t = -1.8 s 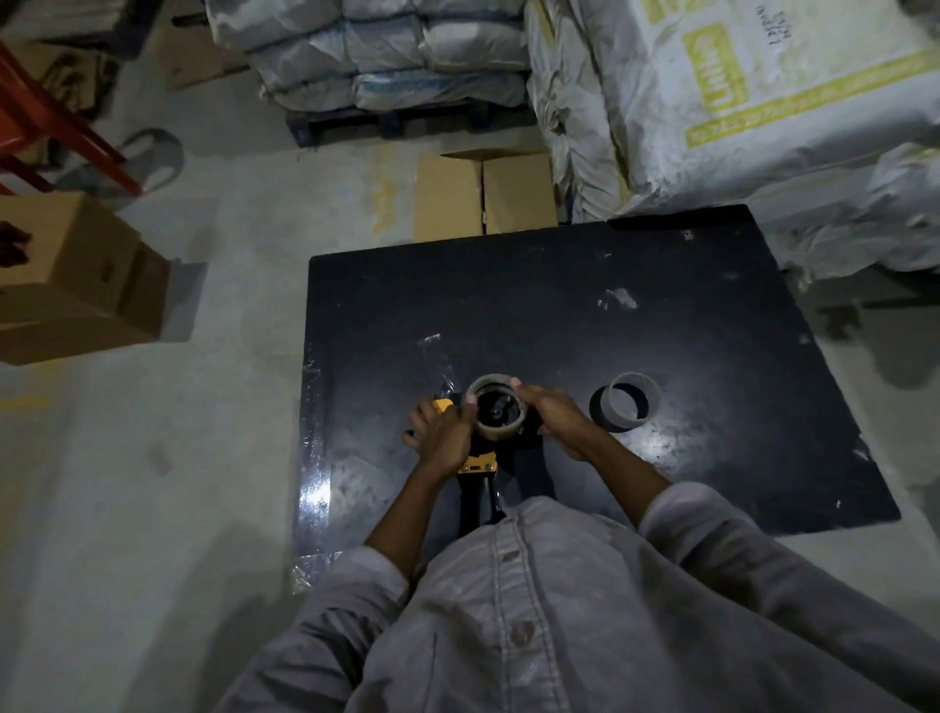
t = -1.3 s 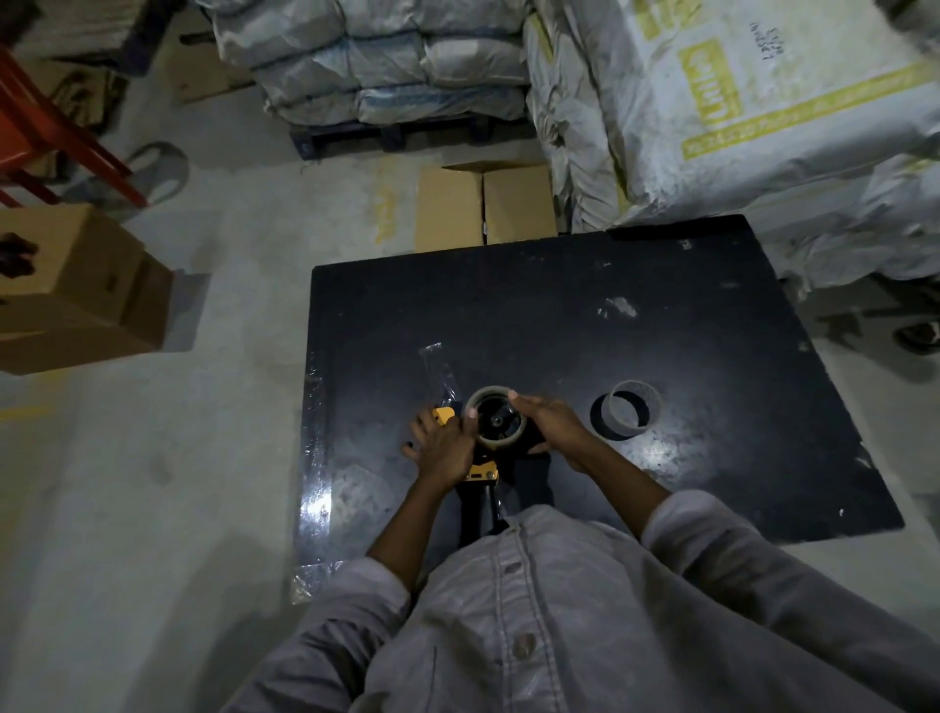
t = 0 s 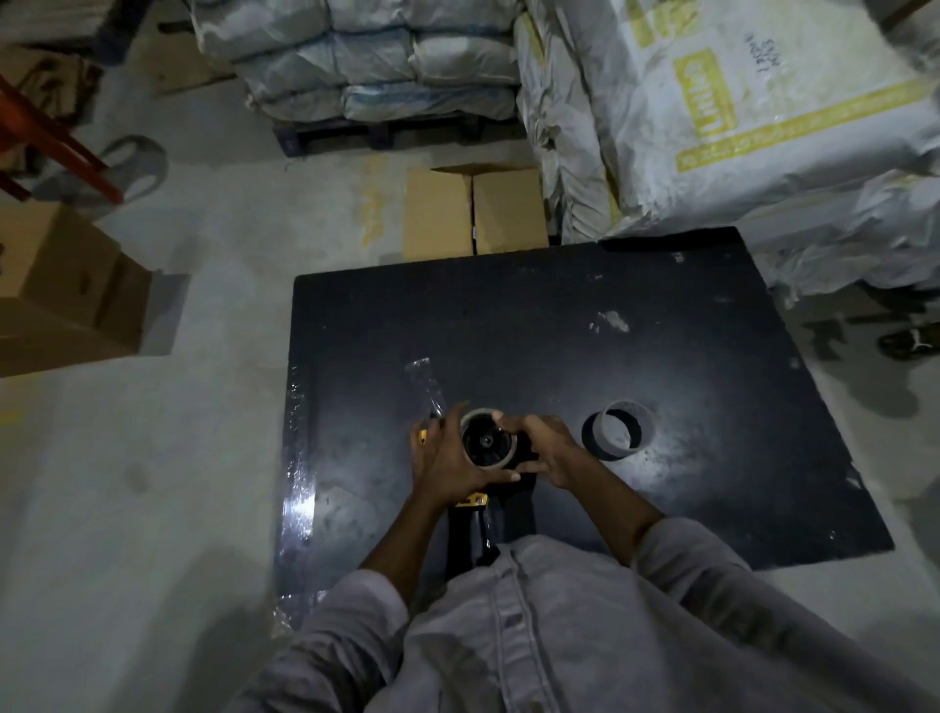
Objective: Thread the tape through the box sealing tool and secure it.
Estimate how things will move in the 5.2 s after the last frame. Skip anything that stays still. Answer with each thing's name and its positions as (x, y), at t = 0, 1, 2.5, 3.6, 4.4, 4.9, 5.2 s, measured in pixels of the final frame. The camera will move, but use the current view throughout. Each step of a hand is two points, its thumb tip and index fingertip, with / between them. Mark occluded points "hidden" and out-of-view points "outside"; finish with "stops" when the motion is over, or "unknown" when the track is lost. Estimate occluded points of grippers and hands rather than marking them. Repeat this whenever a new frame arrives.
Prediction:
yellow and black tape dispenser: (472, 497) (470, 507) (458, 503) (449, 501) (457, 523) (457, 538) (462, 534)
left hand: (521, 466)/(474, 404) (494, 489)/(472, 430) (478, 459)/(475, 432) (470, 459)/(459, 426) (497, 450)/(446, 423) (505, 457)/(433, 412) (509, 457)/(435, 415)
right hand: (497, 414)/(500, 422) (521, 405)/(529, 430) (511, 419)/(515, 432) (488, 448)/(494, 446) (487, 429)/(484, 450) (499, 441)/(496, 458) (528, 393)/(498, 433)

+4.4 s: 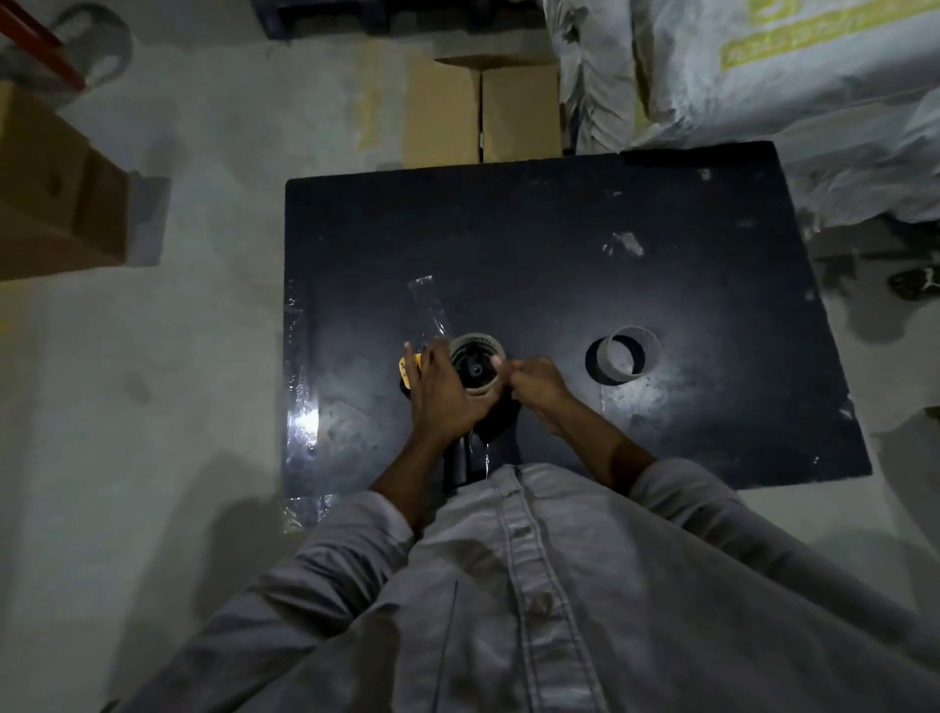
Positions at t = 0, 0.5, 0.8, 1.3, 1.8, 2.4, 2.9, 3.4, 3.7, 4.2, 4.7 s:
yellow and black tape dispenser: (458, 438) (459, 452) (463, 449) (457, 446) (459, 449) (457, 451) (454, 448) (469, 425) (471, 428) (471, 426) (432, 428)
left hand: (501, 371)/(449, 342) (508, 378)/(437, 331) (513, 378)/(440, 333) (500, 388)/(444, 342) (498, 387)/(442, 340) (490, 376)/(439, 335) (487, 386)/(444, 337) (399, 354)/(392, 383) (393, 358)/(389, 377) (393, 347)/(391, 368) (394, 345)/(390, 367)
right hand: (491, 350)/(488, 371) (503, 362)/(499, 379) (536, 314)/(502, 354) (520, 316)/(507, 353) (524, 321)/(498, 344) (518, 331)/(499, 358) (512, 330)/(499, 351) (497, 326)/(488, 349) (498, 335)/(493, 356) (501, 340)/(497, 356) (507, 338)/(502, 357)

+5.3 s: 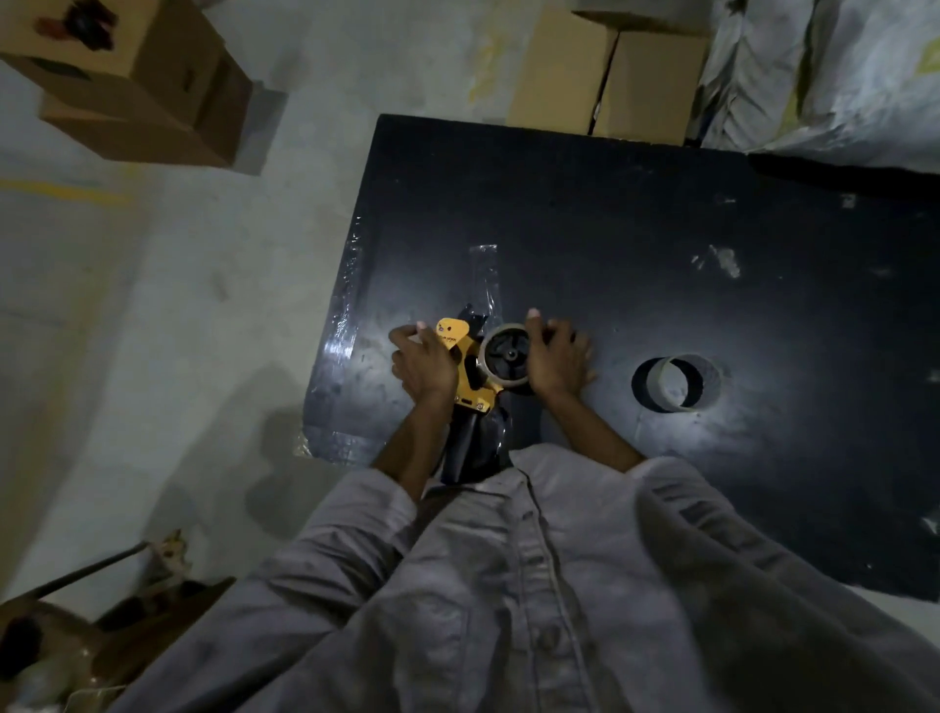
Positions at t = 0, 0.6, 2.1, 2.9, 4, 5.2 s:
yellow and black tape dispenser: (470, 391) (479, 397) (464, 372) (460, 405) (452, 410) (477, 404)
roll of clear packing tape: (508, 354) (505, 352) (512, 358) (489, 356) (475, 357) (485, 357)
left hand: (422, 321)/(418, 330) (474, 354)/(475, 327) (479, 361)/(470, 354) (468, 378)/(452, 377) (432, 409)/(433, 388) (491, 387)/(460, 389)
right hand: (537, 308)/(550, 323) (492, 384)/(515, 311) (484, 394)/(496, 393) (479, 408)/(495, 395) (464, 426)/(478, 403) (497, 425)/(513, 415)

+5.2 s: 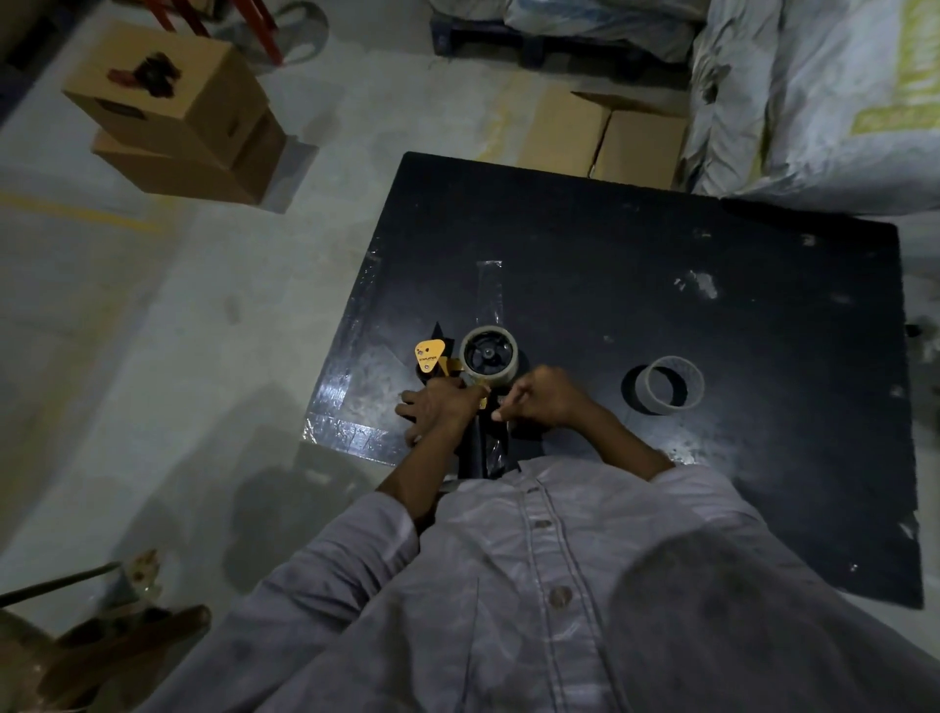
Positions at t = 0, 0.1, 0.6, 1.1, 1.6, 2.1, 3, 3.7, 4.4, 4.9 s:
yellow and black tape dispenser: (477, 398) (476, 397) (460, 396) (459, 392) (459, 394) (459, 397) (465, 395) (470, 389) (463, 397) (463, 397)
roll of clear packing tape: (488, 354) (489, 354) (474, 350) (454, 343) (450, 349) (445, 351) (452, 346) (458, 339) (447, 348) (447, 348)
left hand: (492, 381)/(462, 386) (477, 378)/(448, 383) (469, 377)/(443, 387) (460, 392)/(451, 396) (444, 407)/(437, 410) (448, 407)/(441, 409) (422, 447)/(424, 443) (402, 419)/(401, 410) (401, 435)/(407, 430) (403, 435)/(407, 426)
right hand: (496, 414)/(511, 409) (482, 425)/(512, 422) (472, 439)/(476, 438) (497, 422)/(498, 425) (501, 421)/(501, 428) (502, 419)/(505, 426) (511, 408)/(515, 420) (515, 399)/(519, 413) (477, 407)/(481, 360) (467, 414)/(483, 361)

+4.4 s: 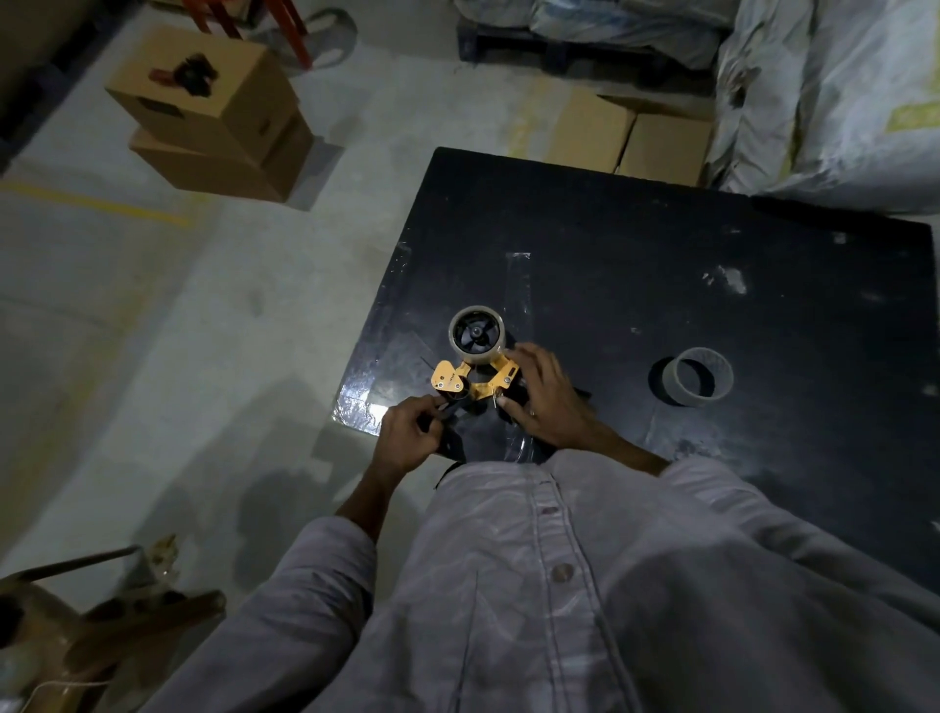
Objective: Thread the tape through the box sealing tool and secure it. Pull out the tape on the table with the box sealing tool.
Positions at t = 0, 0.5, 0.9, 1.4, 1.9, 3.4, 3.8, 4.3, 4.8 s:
yellow and black tape dispenser: (492, 382) (492, 382) (502, 384) (504, 384) (489, 369) (576, 307) (576, 315) (582, 340) (629, 332)
roll of clear packing tape: (477, 334) (478, 333) (484, 338) (486, 337) (489, 327) (578, 262) (577, 271) (591, 296) (675, 304)
left hand: (430, 418)/(436, 414) (432, 417)/(436, 409) (436, 420)/(439, 412) (429, 409)/(441, 415) (444, 397)/(456, 398) (493, 346)/(478, 302) (487, 351)/(479, 303) (510, 353)/(508, 312) (556, 286)/(558, 288)
right hand: (506, 391)/(510, 347) (497, 398)/(512, 348) (486, 395)/(524, 359) (522, 348)/(534, 406) (517, 346)/(498, 396) (572, 306)/(573, 340) (571, 318)/(577, 347) (585, 341)/(572, 376) (669, 340)/(609, 357)

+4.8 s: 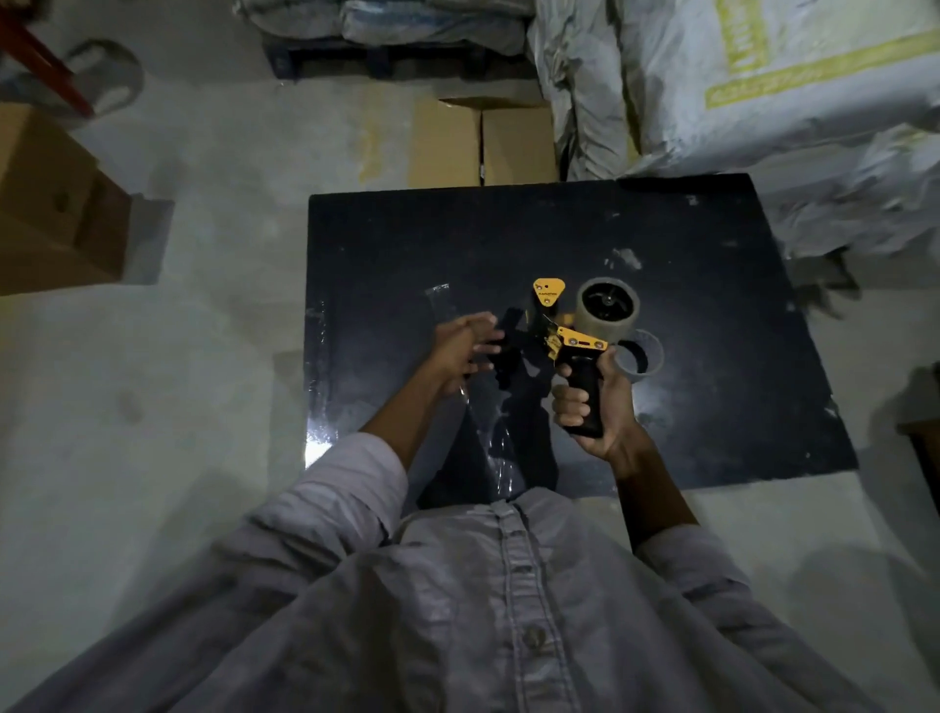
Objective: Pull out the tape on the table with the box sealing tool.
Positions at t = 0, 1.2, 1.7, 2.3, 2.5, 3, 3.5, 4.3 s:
yellow and black tape dispenser: (574, 343) (566, 346) (564, 365) (558, 381) (556, 387) stops
roll of clear packing tape: (607, 307) (579, 286) (560, 312) (549, 339) (546, 347) (538, 361) (536, 356) (536, 350)
left hand: (493, 316)/(491, 314) (498, 331)/(497, 330) (486, 333)/(499, 328) (473, 295)/(471, 304) (464, 250)/(449, 251) (460, 268)/(451, 266) (479, 296)/(484, 270) (493, 347)/(506, 311)
right hand: (609, 339)/(566, 372) (602, 328)/(577, 384) (582, 356)/(579, 400) (572, 384)/(570, 416) (569, 395)/(565, 420) (562, 405)/(561, 426) (559, 401)/(558, 421) (562, 393)/(563, 418)

